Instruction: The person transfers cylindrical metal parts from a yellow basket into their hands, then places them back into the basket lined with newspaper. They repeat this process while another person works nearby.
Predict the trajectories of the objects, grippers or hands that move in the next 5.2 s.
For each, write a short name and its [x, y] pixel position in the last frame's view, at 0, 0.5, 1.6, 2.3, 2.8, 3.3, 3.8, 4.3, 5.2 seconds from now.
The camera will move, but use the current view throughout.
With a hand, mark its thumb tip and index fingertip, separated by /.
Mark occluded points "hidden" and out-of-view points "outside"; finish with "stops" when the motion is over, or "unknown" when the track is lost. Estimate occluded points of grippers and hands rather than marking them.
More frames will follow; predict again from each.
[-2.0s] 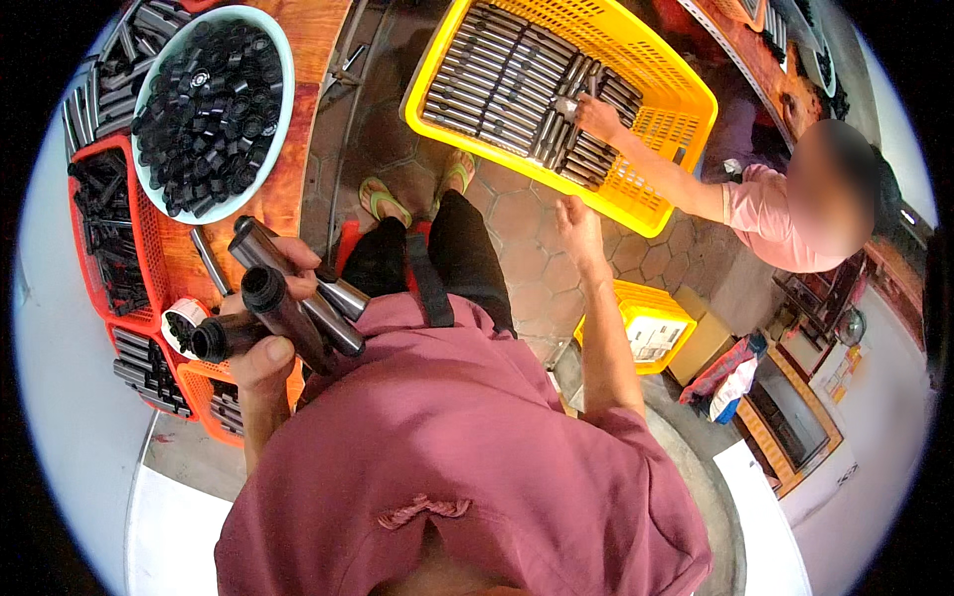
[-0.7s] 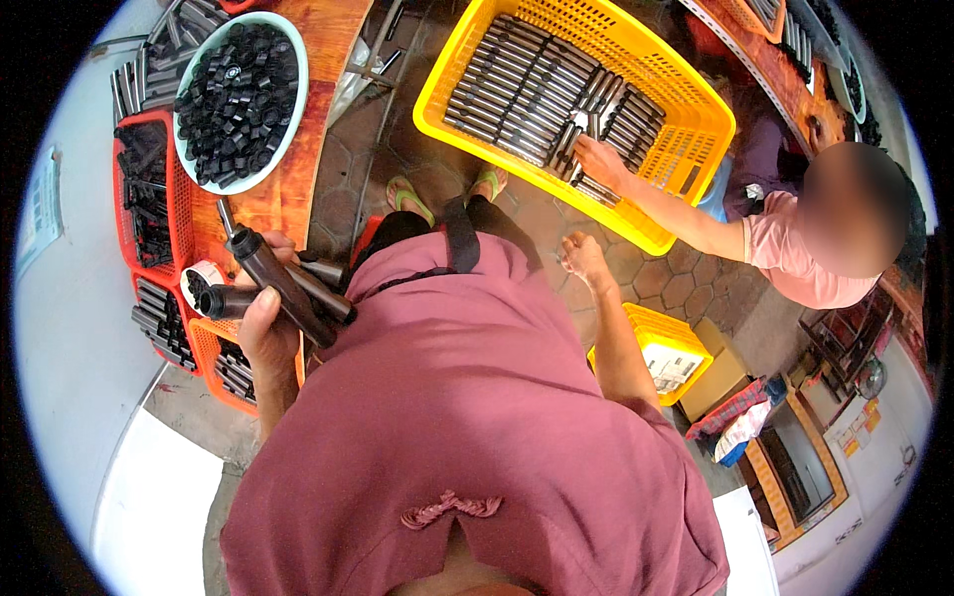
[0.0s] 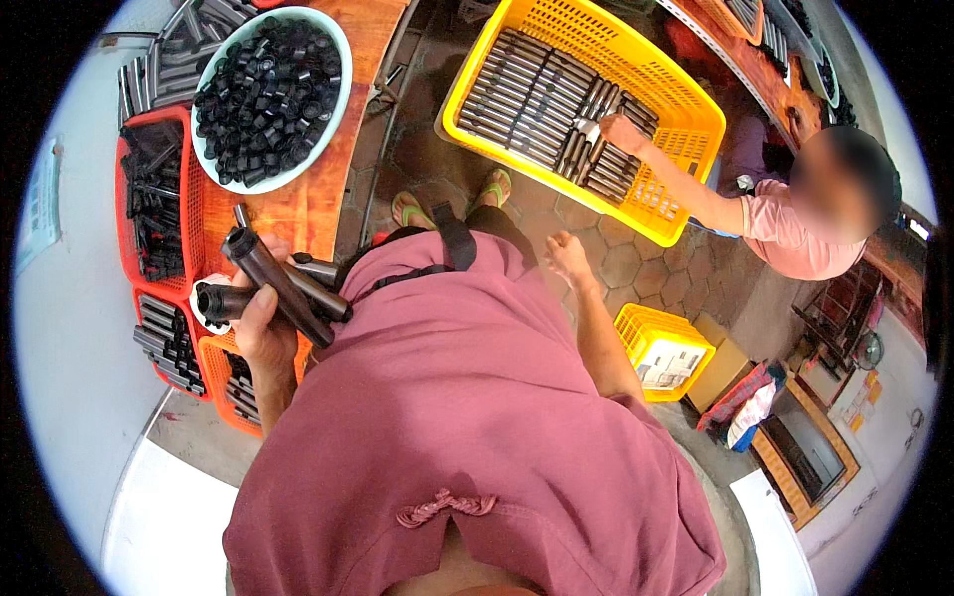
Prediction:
bunch of dark metal tubes: [277, 289] [264, 286] [264, 289] [265, 295] [262, 300] stops
left hand: [261, 290]/[271, 245] [250, 294]/[265, 245] [252, 293]/[264, 240] [250, 298]/[266, 252] [247, 301]/[263, 255] [240, 306]/[257, 264] [238, 306]/[253, 264] [239, 305]/[256, 263] [244, 297]/[259, 258]
right hand: [549, 239]/[548, 246] [543, 265]/[540, 271] [538, 260]/[536, 263] [533, 261]/[533, 265] stops

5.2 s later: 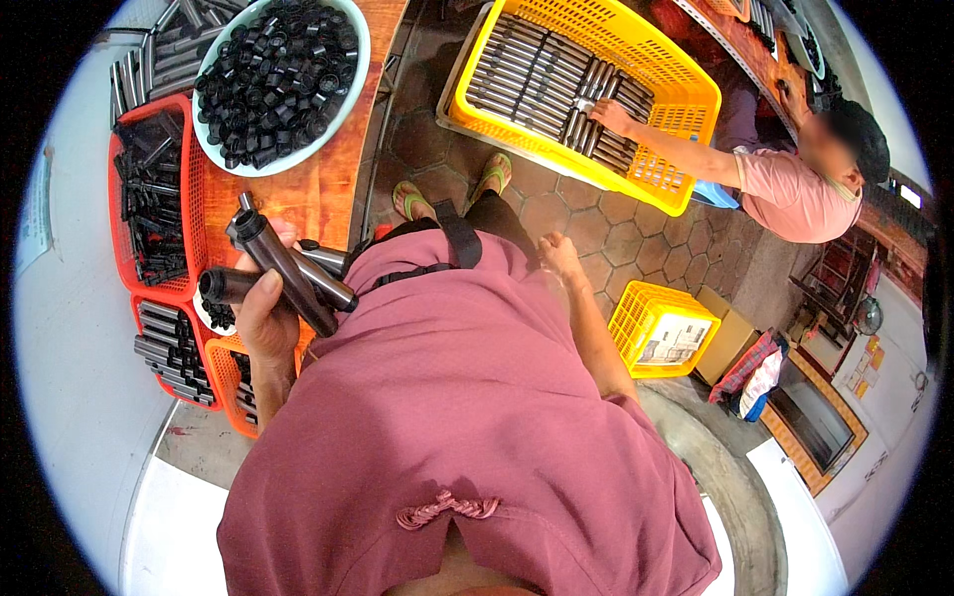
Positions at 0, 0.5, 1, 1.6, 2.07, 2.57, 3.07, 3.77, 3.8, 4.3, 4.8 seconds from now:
bunch of dark metal tubes: [282, 276] [282, 274] [281, 274] [283, 273] [284, 271] [284, 270] [284, 265] [305, 213] [294, 201] [195, 103] [197, 83]
left hand: [267, 275]/[281, 233] [268, 275]/[281, 229] [268, 275]/[282, 232] [266, 274]/[282, 231] [267, 273]/[283, 231] [271, 270]/[282, 226] [281, 270]/[285, 223] [303, 223]/[302, 185] [287, 210]/[290, 173] [178, 107]/[199, 111] [170, 97]/[194, 93]
right hand: [540, 239]/[539, 242] [541, 239]/[539, 242] [540, 240]/[538, 246] [540, 238]/[539, 243] [541, 238]/[539, 243] [540, 239]/[538, 243] [544, 219]/[546, 226] outside outside unknown

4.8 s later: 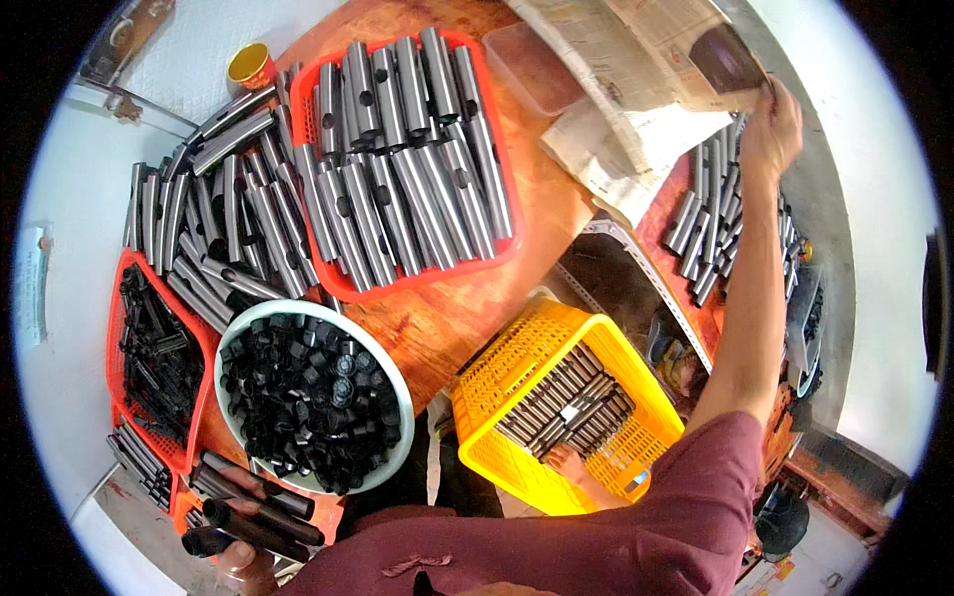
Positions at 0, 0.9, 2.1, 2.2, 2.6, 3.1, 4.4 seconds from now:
bunch of dark metal tubes: [253, 514] outside [511, 570] [505, 559] [494, 536] [478, 543] [470, 548]
newspaper sheet: [648, 60] [607, 426] [557, 410] [554, 405] [553, 408] [554, 409] [551, 437]
left hand: [247, 560]/[247, 511] outside outside/[507, 571] outside/[504, 564] [508, 573]/[497, 542] [489, 579]/[478, 550] [474, 586]/[467, 554]
right hand: [756, 88]/[757, 77] [614, 508]/[616, 499] [594, 409]/[609, 398] [582, 400]/[600, 385] [544, 426]/[571, 399] [545, 433]/[553, 422] [538, 489]/[535, 486]

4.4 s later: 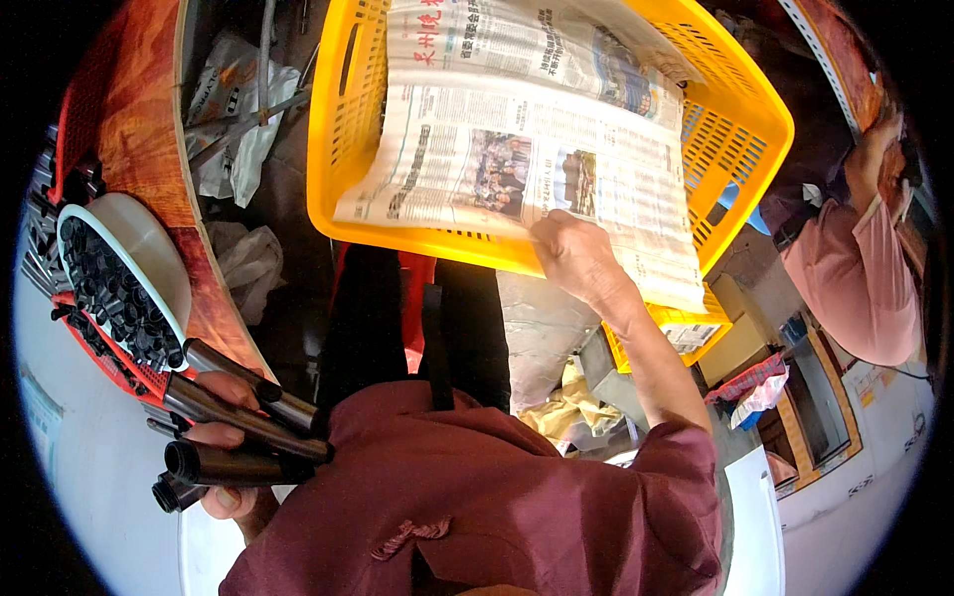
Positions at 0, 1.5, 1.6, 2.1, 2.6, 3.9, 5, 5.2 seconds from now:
bunch of dark metal tubes: [243, 425] [285, 416] [286, 409] [293, 404] [289, 388] [280, 382] [273, 387] [286, 376]
newspaper sheet: [529, 142] [538, 108] [537, 109] [534, 107] [521, 101] [528, 83] [530, 98] [530, 95]
left hand: [229, 506]/[232, 438] [286, 491]/[282, 431] [284, 485]/[282, 425] [289, 468]/[289, 422] [284, 466]/[282, 399] [274, 458]/[279, 390] [269, 457]/[269, 393] [281, 438]/[280, 374]
right hand: [539, 245]/[535, 241] [488, 175]/[490, 182] [500, 159]/[493, 178] [495, 171]/[499, 161] [579, 49]/[582, 39] [592, 80]/[582, 63] [517, 144]/[515, 118] [570, 71]/[577, 46]

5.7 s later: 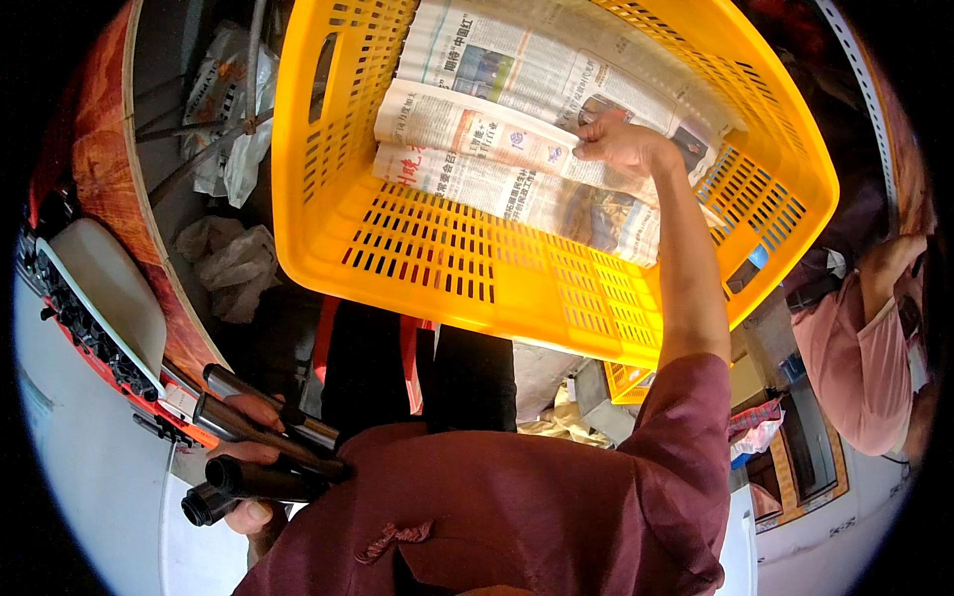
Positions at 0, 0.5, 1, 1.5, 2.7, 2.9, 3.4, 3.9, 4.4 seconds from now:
bunch of dark metal tubes: [265, 447] [266, 441] [268, 443] [452, 179] [463, 55] [461, 66] [464, 61] [463, 44] [469, 33]
newspaper sheet: [549, 134] [550, 126] [548, 122] [498, 114] stops
left hand: [267, 518]/[262, 452] [264, 514]/[261, 445] [266, 516]/[275, 450] [422, 143]/[486, 127] [460, 42]/[457, 46] [451, 53]/[452, 58] [458, 61]/[457, 73] [457, 63]/[452, 69] [464, 46]/[458, 62]
right hand: [578, 144]/[579, 143] [572, 96]/[576, 90] [523, 158]/[534, 120] [510, 167]/[472, 139] [487, 6]/outside outside [494, 6]/outside [490, 2]/outside [516, 43]/[537, 48]

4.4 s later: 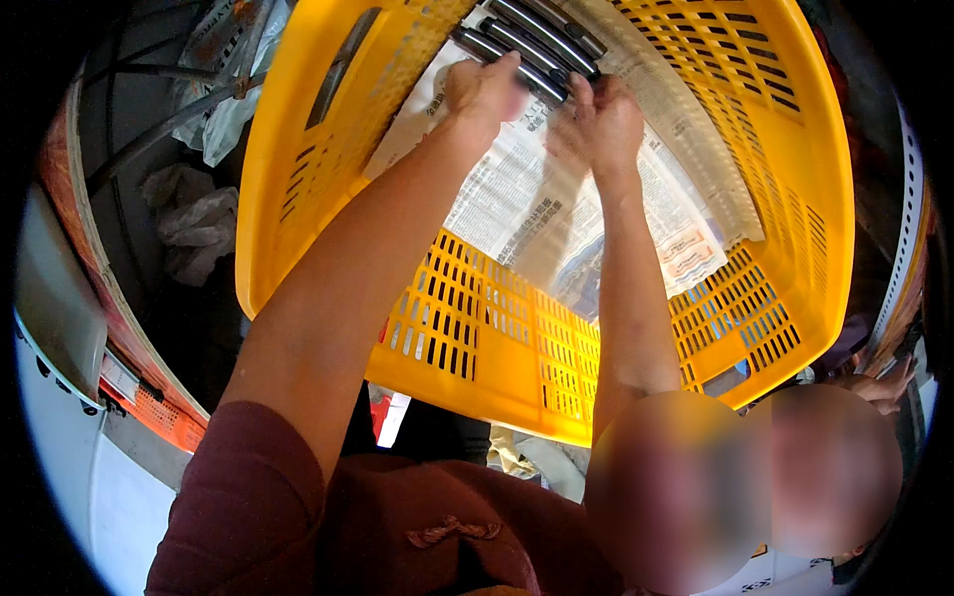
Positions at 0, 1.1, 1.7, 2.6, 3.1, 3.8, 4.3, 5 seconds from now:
left hand: [518, 62]/[502, 76] [509, 62]/[498, 82] [489, 77]/[491, 88] [508, 81]/[501, 94] [521, 76]/[511, 92] [506, 70]/[500, 86] [511, 61]/[508, 73] [499, 60]/[491, 70]
right hand: [578, 81]/[596, 92] [566, 96]/[585, 88] [566, 101]/[582, 81] [552, 99]/[552, 110] [554, 81]/[591, 88] [570, 83]/[578, 81] [564, 81]/[580, 84] [590, 88]/[606, 84]

